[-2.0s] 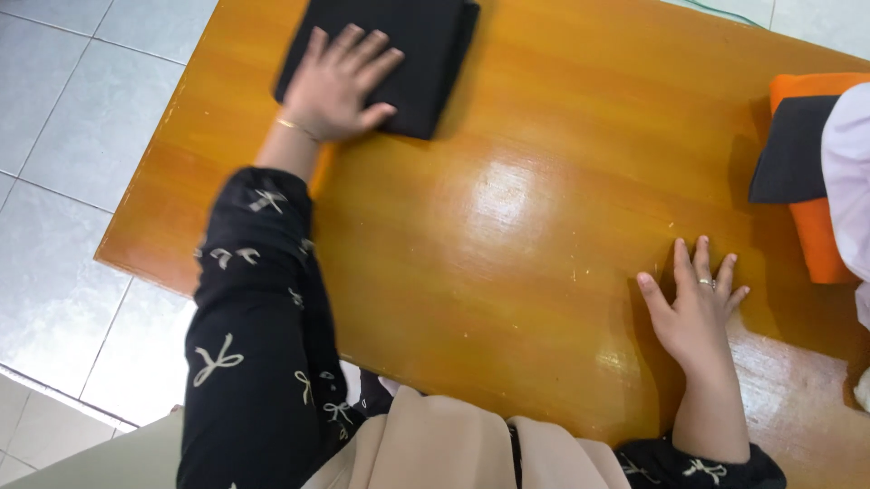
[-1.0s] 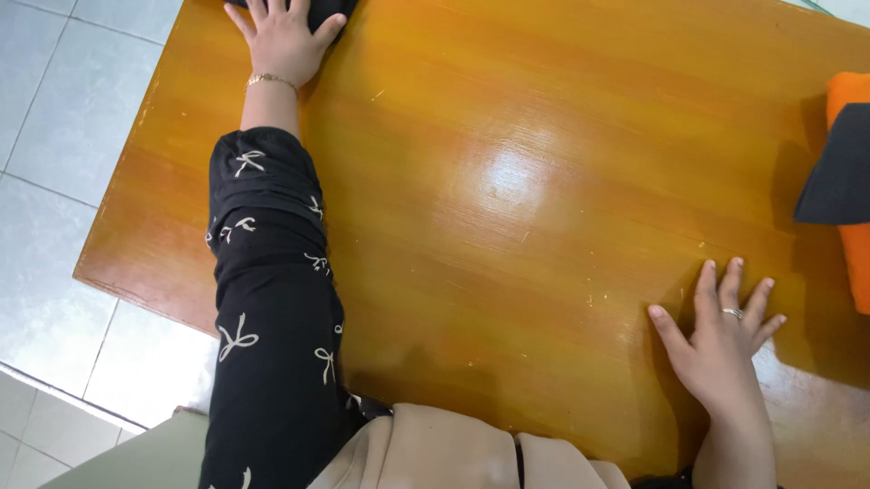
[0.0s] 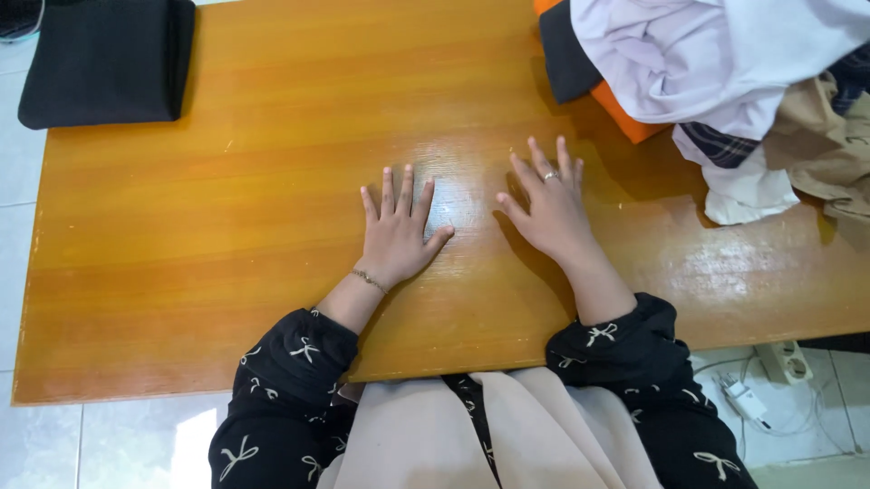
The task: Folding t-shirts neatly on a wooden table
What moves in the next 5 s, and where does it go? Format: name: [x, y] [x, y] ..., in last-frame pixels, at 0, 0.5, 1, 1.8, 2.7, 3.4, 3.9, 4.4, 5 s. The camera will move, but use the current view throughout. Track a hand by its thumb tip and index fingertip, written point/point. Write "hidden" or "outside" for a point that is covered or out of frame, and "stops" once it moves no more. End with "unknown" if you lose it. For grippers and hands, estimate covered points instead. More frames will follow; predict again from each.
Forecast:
white long-sleeved shirt: [696, 54] [689, 50] [670, 77] [417, 222] [443, 203] [476, 167] [493, 164] [480, 168] [469, 167]
left hand: [455, 231]/[432, 181] [460, 232]/[440, 184] [417, 193]/[419, 166] [389, 170]/[412, 171] [298, 164]/[309, 155] [227, 158]/[203, 158] [347, 184]/[347, 173] [361, 180]/[346, 149] [332, 175]/[331, 167]
right hand: [501, 200]/[515, 157] [667, 38]/outside [579, 86]/[586, 31] [419, 319]/[396, 273] [542, 170]/[552, 159] [568, 148]/[570, 127] [673, 131]/[679, 104] [534, 171]/[536, 156] [532, 170]/[532, 144]

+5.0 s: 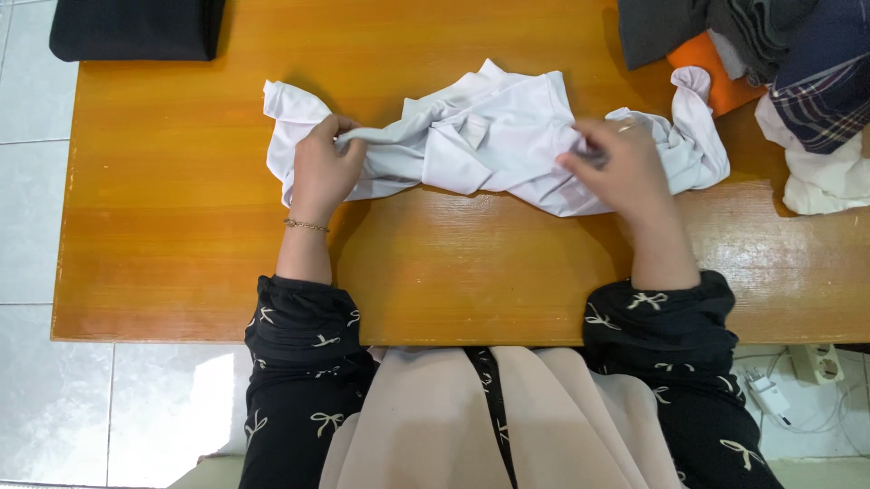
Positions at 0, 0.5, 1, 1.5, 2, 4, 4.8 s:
white long-sleeved shirt: [496, 139] [507, 148] [514, 133] [502, 164] [476, 155] [438, 146] [536, 180]
left hand: [359, 142]/[359, 133] [358, 156]/[364, 158] [274, 105]/[279, 107] [315, 139]/[312, 132] [286, 132]/[287, 121] [316, 151]/[322, 120] [368, 286]/[361, 285]
right hand: [577, 152]/[580, 123] [604, 130]/[596, 112] [750, 100]/[741, 92] [622, 111]/[620, 98] [622, 122]/[624, 118] unknown

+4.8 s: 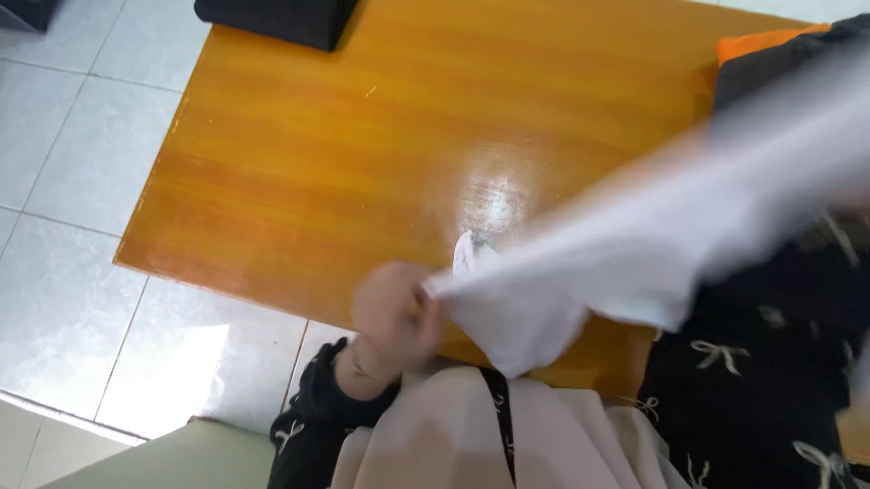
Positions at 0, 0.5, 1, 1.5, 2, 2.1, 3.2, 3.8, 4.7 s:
white long-sleeved shirt: [639, 244] [502, 166] [508, 166] [510, 157] [502, 144] [501, 136] [507, 113] [512, 128] [523, 164]
left hand: [441, 298]/[432, 295] [326, 236]/[320, 243] [346, 211]/[322, 184] [435, 110]/[413, 79] [412, 96]/[385, 67] [411, 92]/[384, 64] [414, 76]/[390, 58] [386, 219]/[364, 173] [321, 303]/[324, 295]

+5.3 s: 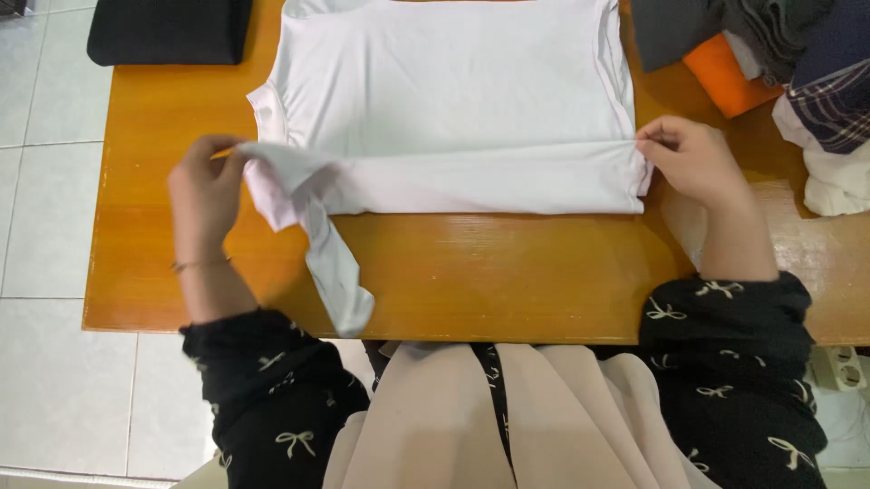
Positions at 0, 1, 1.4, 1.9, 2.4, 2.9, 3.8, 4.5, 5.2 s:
white long-sleeved shirt: [449, 115] [447, 124] [454, 120] [453, 113] [454, 105] [454, 108] [448, 115] [441, 128] [430, 129]
left hand: [246, 153]/[244, 146] [262, 82]/[254, 67] [285, 185]/[257, 187] [246, 136]/[245, 143] [278, 162]/[261, 149] [282, 179]/[261, 151] [254, 194]/[235, 158] [225, 191]/[213, 168] [471, 230]/[485, 189]
right hand: [642, 145]/[637, 146] [629, 153]/[629, 156] [631, 181]/[643, 179] [649, 139]/[646, 142] [645, 144]/[643, 143] [645, 158]/[648, 148] [649, 192]/[643, 149] [634, 193]/[628, 169] [511, 235]/[504, 180]

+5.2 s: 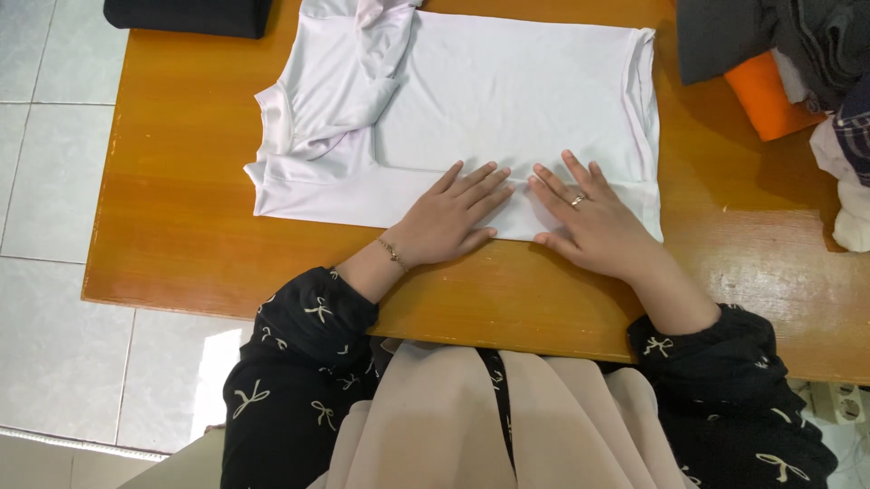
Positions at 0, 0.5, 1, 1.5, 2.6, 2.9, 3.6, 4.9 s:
white long-sleeved shirt: [462, 125] [464, 125] [466, 125] [465, 126] [463, 130] [460, 126] [476, 133] [481, 137]
left hand: [495, 231]/[513, 190] [498, 235]/[510, 190] [488, 223]/[499, 180] [493, 225]/[503, 179] [380, 133]/[358, 95] [358, 123]/[334, 98] [319, 125]/[322, 109] [325, 107]/[324, 96]
right hand: [535, 239]/[533, 183] [540, 226]/[544, 174] [550, 222]/[557, 174] [592, 130]/[613, 84] [556, 167]/[579, 121] [581, 138]/[623, 99] [582, 135]/[593, 83] unknown

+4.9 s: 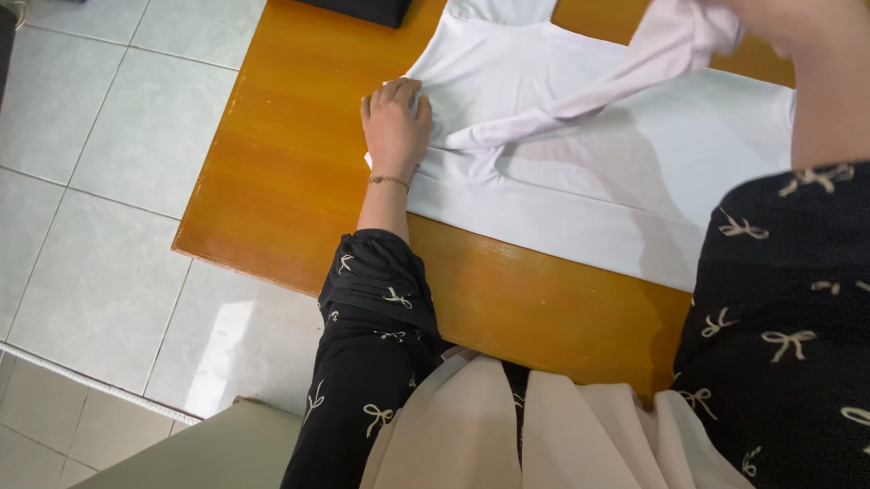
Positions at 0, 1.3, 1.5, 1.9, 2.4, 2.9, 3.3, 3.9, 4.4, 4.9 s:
white long-sleeved shirt: [578, 152] [582, 142] [586, 142] [588, 147] [587, 143] [584, 139] [594, 142] stops
left hand: [422, 98]/[421, 85] [411, 99]/[408, 86] [417, 105]/[419, 94] [422, 161]/[424, 134] [415, 156]/[420, 136] [405, 153]/[414, 139] [408, 165]/[406, 149] [405, 177]/[403, 157] [415, 178]/[402, 148] [412, 178]/[392, 125]

